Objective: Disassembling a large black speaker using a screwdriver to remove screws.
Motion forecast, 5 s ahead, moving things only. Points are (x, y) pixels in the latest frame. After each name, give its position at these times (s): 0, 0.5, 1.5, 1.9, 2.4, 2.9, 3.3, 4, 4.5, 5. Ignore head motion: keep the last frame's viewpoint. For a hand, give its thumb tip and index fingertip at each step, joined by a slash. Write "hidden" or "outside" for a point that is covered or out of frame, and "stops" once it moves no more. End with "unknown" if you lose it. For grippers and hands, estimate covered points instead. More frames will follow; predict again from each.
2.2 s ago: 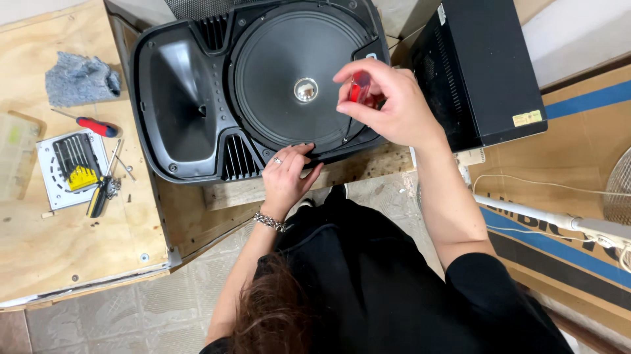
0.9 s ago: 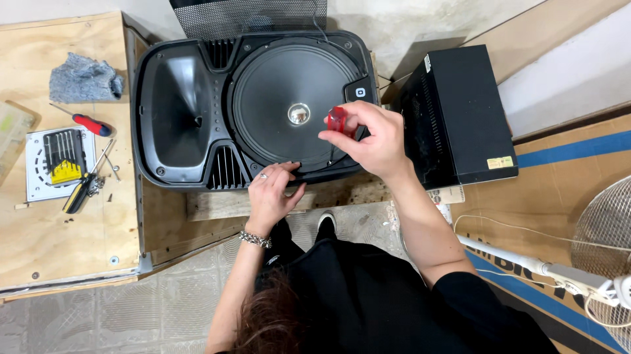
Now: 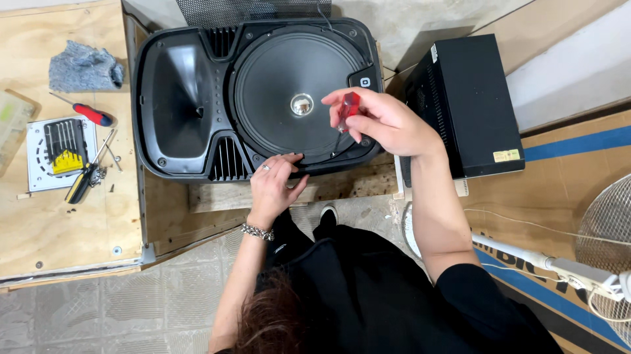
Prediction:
right hand: (348, 117)/(328, 107) (327, 131)/(311, 106) (327, 114)/(324, 101) (339, 123)/(321, 102) (331, 130)/(338, 103) (336, 116)/(336, 93) (345, 116)/(327, 91) (347, 129)/(330, 127) (332, 111)/(336, 102) (336, 117)/(335, 104)

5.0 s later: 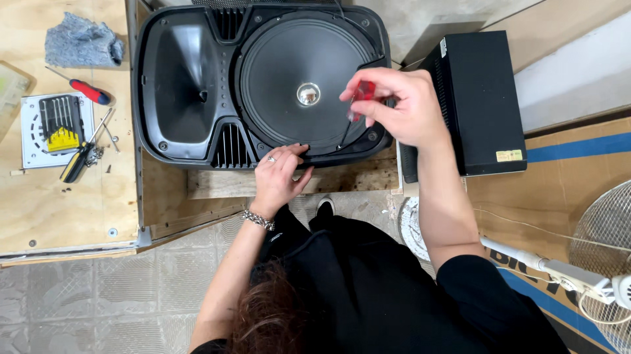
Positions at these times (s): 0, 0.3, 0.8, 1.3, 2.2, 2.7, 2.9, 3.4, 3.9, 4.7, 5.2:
long screwdriver with translucent red handle: (359, 101) (359, 112) (356, 111) (368, 125) (365, 117) (358, 126) (356, 118) (357, 131) (346, 119) (348, 108) (348, 115)
right hand: (346, 106)/(345, 92) (338, 115)/(340, 89) (353, 116)/(349, 95) (360, 129)/(351, 123) (349, 126)/(343, 122) (349, 135)/(332, 132) (349, 127)/(337, 121) (344, 141)/(332, 138) (332, 118)/(336, 106) (332, 120)/(331, 95) (339, 126)/(335, 115)

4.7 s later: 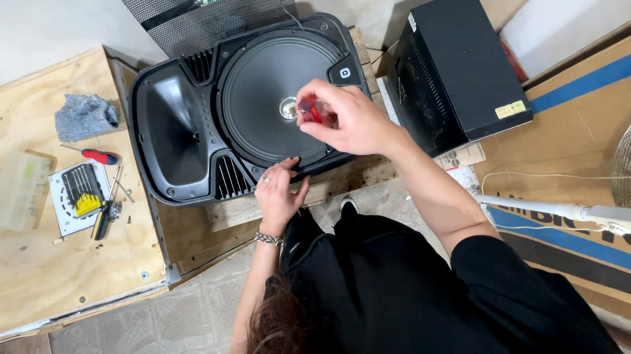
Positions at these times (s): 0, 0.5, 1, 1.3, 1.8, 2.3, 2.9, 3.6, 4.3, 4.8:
long screwdriver with translucent red handle: (312, 112) (314, 118) (320, 119) (317, 118) (318, 125) (314, 95) (315, 106) (322, 111) (324, 128) (331, 103)
right hand: (300, 127)/(292, 105) (309, 131)/(302, 122) (318, 129)/(300, 128) (313, 133)/(298, 121) (315, 137)/(292, 127) (300, 99)/(301, 73) (309, 123)/(298, 116) (316, 129)/(303, 121) (326, 131)/(304, 131) (321, 109)/(321, 89)

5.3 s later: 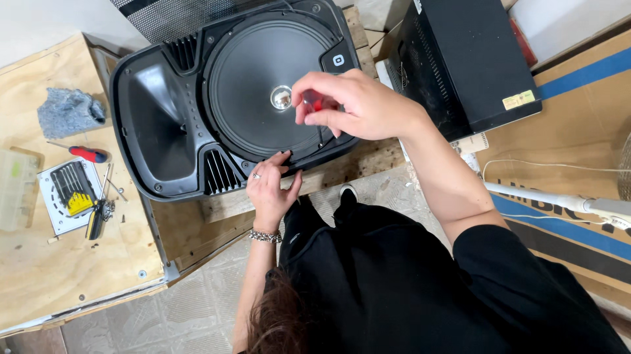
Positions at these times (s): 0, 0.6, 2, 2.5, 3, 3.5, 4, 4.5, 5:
long screwdriver with translucent red handle: (314, 105) (317, 117) (315, 124) hidden hidden hidden (318, 64) (281, 117) (207, 183)
left hand: (299, 168)/(287, 172) (299, 168)/(287, 172) (301, 169)/(289, 172) (305, 167)/(295, 157) (305, 166)/(296, 158) (305, 166)/(297, 159) (302, 165)/(295, 158) (300, 181)/(292, 168) (222, 242)/(215, 233)
right hand: (306, 115)/(292, 110) (312, 132)/(298, 123) (316, 126)/(302, 115) (324, 121)/(330, 121) (321, 120)/(326, 123) (328, 111)/(346, 113) (345, 60)/(333, 55) (319, 137)/(299, 107) (228, 208)/(224, 204)

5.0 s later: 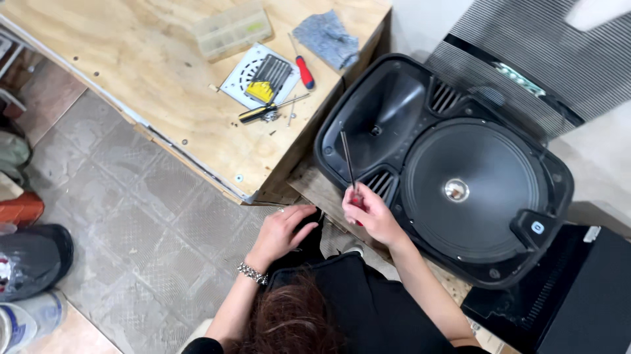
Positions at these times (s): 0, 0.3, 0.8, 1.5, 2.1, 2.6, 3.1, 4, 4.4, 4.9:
long screwdriver with translucent red handle: (352, 177) (294, 147) (267, 123) (263, 124) (454, 160) (468, 190) (516, 227) (539, 236) (524, 239) (506, 239)
small dark screw: hidden hidden hidden hidden hidden (437, 204) (477, 227) hidden hidden hidden
left hand: (315, 224)/(317, 212) (277, 210)/(278, 203) (266, 198)/(268, 193) (267, 195)/(269, 194) (369, 221)/(383, 205) (385, 226)/(413, 199) (389, 231)/(421, 204) (453, 236)/(459, 211) (433, 197)/(443, 188) (449, 193)/(450, 196)
right hand: (344, 208)/(345, 202) (294, 155)/(305, 165) (283, 140)/(282, 137) (275, 140)/(281, 138) (420, 179)/(419, 171) (435, 207)/(442, 202) (474, 231)/(482, 228) (502, 245)/(507, 238) (496, 248)/(496, 241) (492, 255)/(490, 247)

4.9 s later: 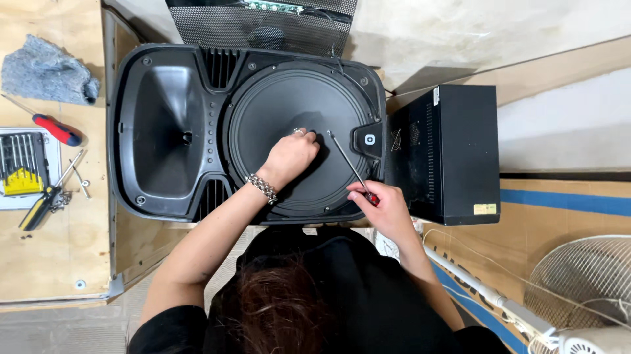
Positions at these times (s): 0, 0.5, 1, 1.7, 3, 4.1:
long screwdriver with translucent red handle: (356, 174) (340, 190) (343, 205) (343, 205) (388, 163) (454, 139)
left hand: (307, 149)/(309, 152) (318, 150)/(319, 147) (366, 171)/(367, 169) (366, 170)/(364, 169) (360, 174)/(357, 158) (372, 201)/(347, 172)
right hand: (352, 196)/(347, 189) (351, 199)/(348, 199) (350, 203)/(346, 203) (350, 203)/(346, 204) (414, 188)/(395, 167) (499, 124)/(475, 113)

